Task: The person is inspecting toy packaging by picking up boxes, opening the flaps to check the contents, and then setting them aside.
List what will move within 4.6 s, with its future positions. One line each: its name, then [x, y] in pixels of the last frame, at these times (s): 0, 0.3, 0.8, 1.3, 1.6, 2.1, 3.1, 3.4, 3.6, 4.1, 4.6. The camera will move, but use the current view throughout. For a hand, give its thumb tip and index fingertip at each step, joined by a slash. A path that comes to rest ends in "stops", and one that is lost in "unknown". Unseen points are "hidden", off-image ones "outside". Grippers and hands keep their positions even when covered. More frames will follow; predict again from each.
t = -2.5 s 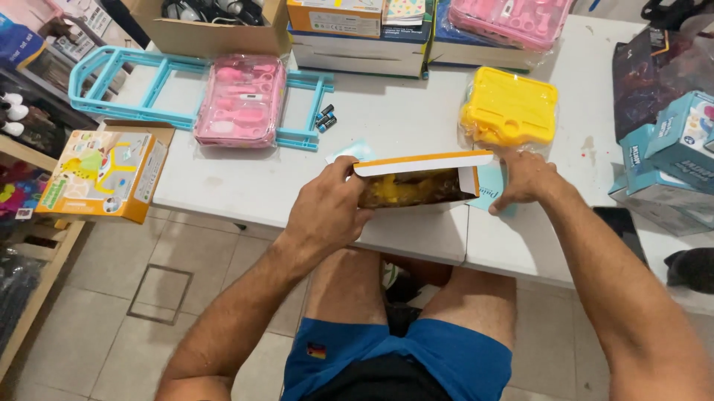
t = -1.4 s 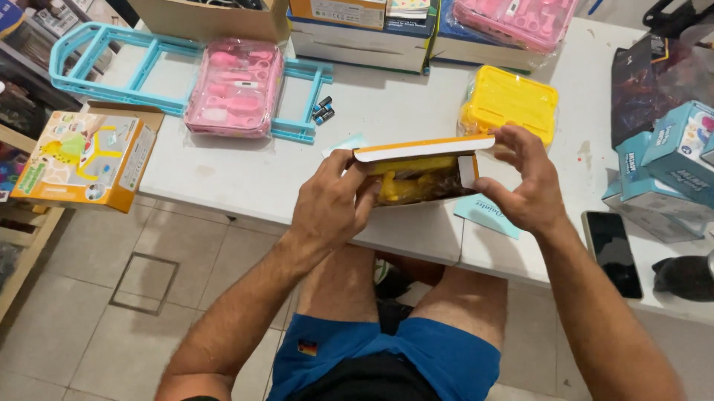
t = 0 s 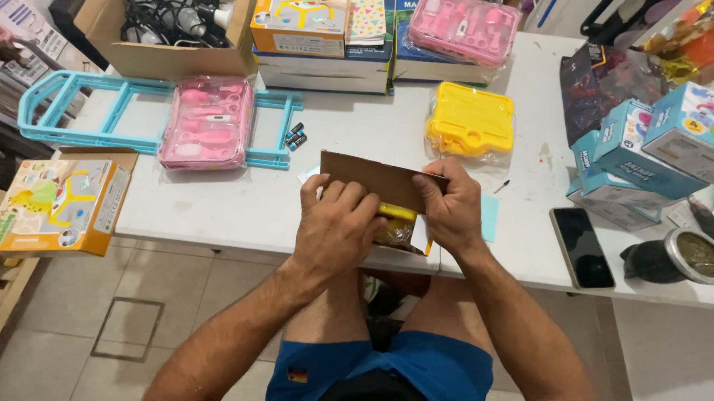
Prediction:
teal Painter booklet: [488, 218] [488, 218] [488, 218] [488, 218] [488, 218] [488, 218] [488, 218] [482, 200] [484, 202] [479, 215] [548, 182]
left hand: [384, 219]/[374, 205] [383, 203]/[376, 208] [384, 217]/[377, 218] [377, 245]/[383, 208] [377, 250]/[379, 205] [375, 249]/[379, 205] [376, 249]/[380, 206] [375, 251]/[380, 205] [375, 250]/[381, 204] [375, 249]/[379, 204] [382, 246]/[380, 202]
right hand: [417, 170]/[422, 177] [418, 170]/[423, 178] [416, 167]/[421, 177] [421, 166]/[422, 176] [420, 166]/[421, 177] [470, 182]/[484, 166] [473, 220]/[492, 181] [478, 225]/[485, 181] [477, 227]/[480, 185] [487, 224]/[491, 208] [601, 171]/[622, 183]

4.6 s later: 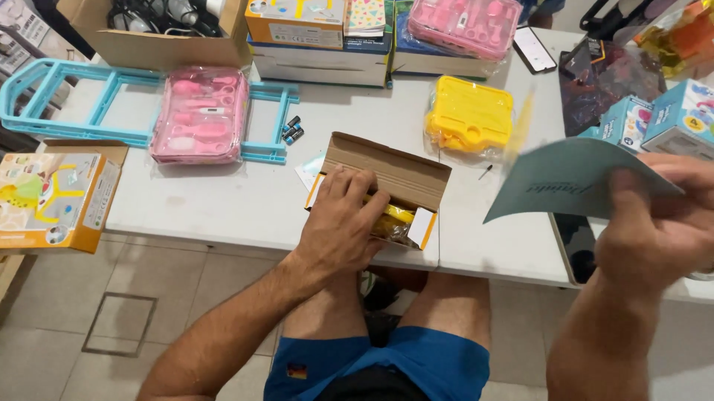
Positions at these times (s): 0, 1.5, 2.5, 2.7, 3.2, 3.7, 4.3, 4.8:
teal Painter booklet: [575, 180] [316, 223] [330, 191] [329, 187] [339, 178] [341, 180] [338, 176] hidden
left hand: [384, 242]/[383, 197] [382, 227]/[386, 193] [381, 223]/[383, 196] [385, 233]/[388, 183] [377, 223]/[379, 191] [374, 223]/[376, 191] [374, 223]/[376, 187] [372, 224]/[377, 183]
right hand: [610, 169]/[631, 182] [425, 158]/[411, 150] [392, 180]/[364, 157] [382, 170]/[354, 154] [393, 166]/[380, 150] [393, 172]/[379, 164] [390, 179]/[376, 167] [389, 187]/[393, 186]

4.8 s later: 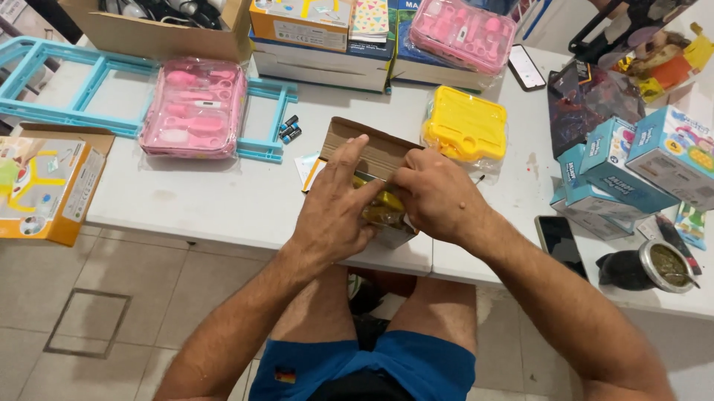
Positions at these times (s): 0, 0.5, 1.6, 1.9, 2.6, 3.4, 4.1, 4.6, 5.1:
orange giraffe toy box: [376, 195] [381, 193] [374, 205] [372, 203] [377, 203] [393, 198] [165, 104] [166, 86] [166, 86]
orange giraffe toy box: [42, 188] [42, 188] [42, 188] [42, 188] [42, 188] [42, 188] [42, 188] [42, 188] outside
left hand: [374, 228]/[383, 186] [372, 226]/[380, 178] [340, 204]/[347, 170] [335, 195]/[347, 174] [346, 210]/[356, 190] [355, 228]/[338, 197] [156, 144]/[139, 144] [36, 211]/[24, 234] outside
right hand: [394, 191]/[398, 190] [394, 212]/[397, 177] [419, 214]/[413, 186] [426, 213]/[409, 186] [410, 222]/[404, 197] [423, 229]/[433, 203] [440, 233]/[437, 212] [421, 235]/[424, 220] [411, 240]/[414, 227]

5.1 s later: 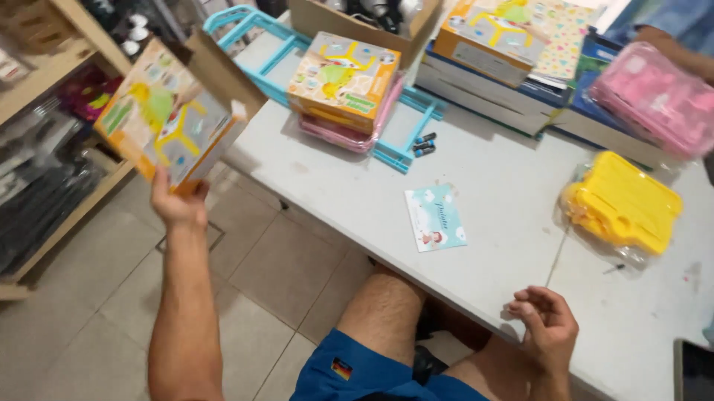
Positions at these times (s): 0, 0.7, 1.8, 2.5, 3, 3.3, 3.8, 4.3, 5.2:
orange giraffe toy box: [170, 117] [197, 132] [220, 136] stops
orange giraffe toy box: [493, 37] [493, 37] [512, 26] [549, 275] [515, 305] [489, 282] [492, 285] [523, 287] [570, 283]
left hand: [162, 170]/[170, 156] [196, 173]/[207, 162] [512, 37]/[471, 57] [500, 312]/[480, 241] [469, 294]/[470, 263] [432, 278]/[437, 246] [442, 290]/[445, 254] [527, 364]/[493, 254] [538, 289]/[543, 241]
right hand: [522, 303]/[530, 291] [516, 306]/[522, 294] [519, 311]/[524, 300] [561, 325]/[575, 298] [577, 355]/[580, 298] [561, 330]/[568, 280] [560, 331]/[575, 262] [554, 297]/[552, 267] [589, 332]/[615, 267]

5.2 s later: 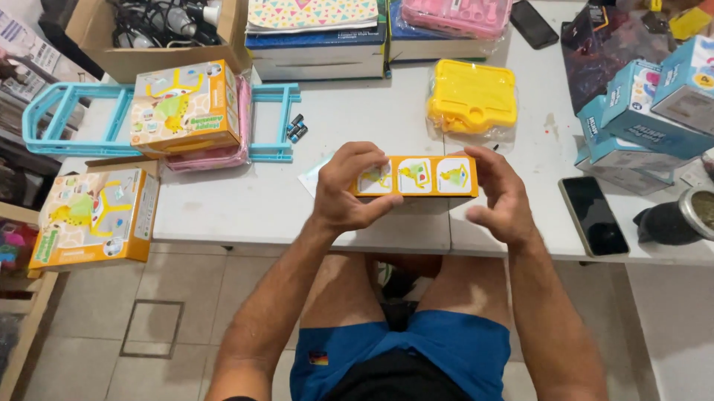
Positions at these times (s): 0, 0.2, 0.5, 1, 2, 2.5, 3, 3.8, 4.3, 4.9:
orange giraffe toy box: [416, 180] [418, 188] [412, 189] [401, 193] [410, 193] [415, 192] [425, 188] [214, 100] [390, 183] [398, 167]
pale blue illustrated booklet: [311, 178] [311, 178] [311, 178] [311, 178] [311, 178] [311, 178] [311, 178] [322, 214] [514, 236] [435, 172]
left hand: [402, 199]/[386, 159] [403, 204]/[388, 165] [398, 203]/[367, 142] [399, 209]/[381, 151] [403, 207]/[356, 171] [405, 209]/[360, 173] [401, 211]/[391, 159] [212, 145]/[153, 114] [368, 214]/[331, 186] [376, 214]/[357, 183]
right hand: [466, 210]/[465, 149] [436, 209]/[443, 176] [440, 192]/[440, 171] [448, 198]/[430, 178] [440, 182]/[438, 166] [435, 178]/[437, 163] [441, 124]/[446, 139] [333, 250]/[331, 222] [538, 237]/[523, 226] [459, 179]/[454, 165]

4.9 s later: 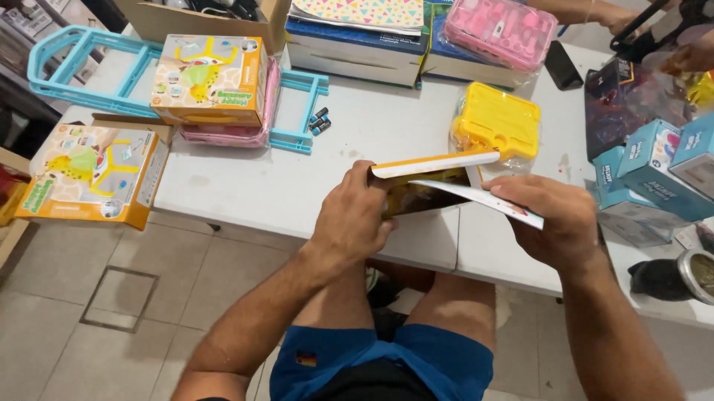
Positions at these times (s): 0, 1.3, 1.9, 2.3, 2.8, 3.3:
orange giraffe toy box: [426, 185] [415, 182] [412, 186] [414, 187] [417, 194] [425, 200]
pale blue illustrated booklet: [480, 200] [407, 167] [392, 171] hidden hidden hidden
left hand: [395, 228]/[382, 193] [391, 218]/[378, 183] [389, 220]/[377, 180] [389, 220]/[378, 176] [388, 212]/[374, 174] [394, 194]/[395, 172]
right hand: [494, 210]/[493, 196] [448, 176]/[434, 160] [422, 177]/[423, 174] [427, 182]/[414, 181] [457, 184]/[446, 178] [485, 186]/[481, 173]

